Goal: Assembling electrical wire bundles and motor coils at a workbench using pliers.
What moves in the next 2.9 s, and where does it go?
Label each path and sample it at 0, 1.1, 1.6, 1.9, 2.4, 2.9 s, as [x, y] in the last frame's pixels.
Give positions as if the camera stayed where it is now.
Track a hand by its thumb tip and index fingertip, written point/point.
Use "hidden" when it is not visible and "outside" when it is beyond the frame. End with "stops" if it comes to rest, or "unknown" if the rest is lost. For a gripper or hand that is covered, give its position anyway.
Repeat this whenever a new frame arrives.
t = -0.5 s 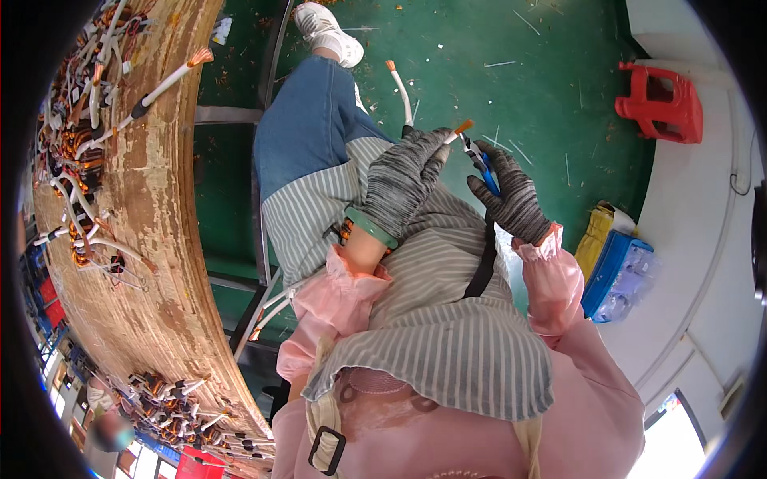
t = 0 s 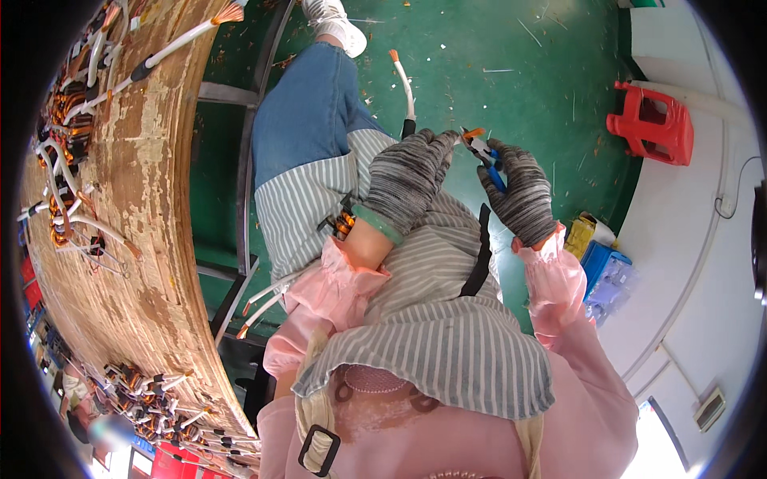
blue-handled cutting pliers: [488, 162] [497, 162] [498, 163] [492, 166] [502, 165] [615, 166]
left hand: [449, 159]/[451, 136] [459, 154]/[453, 140] [454, 174]/[475, 154] [464, 176]/[467, 143] [498, 163]/[462, 160] [477, 152]/[447, 151]
right hand: [481, 174]/[492, 142] [491, 166]/[500, 133] [488, 162]/[493, 122] [480, 187]/[475, 168] [480, 171]/[496, 145] [634, 149]/[624, 147]

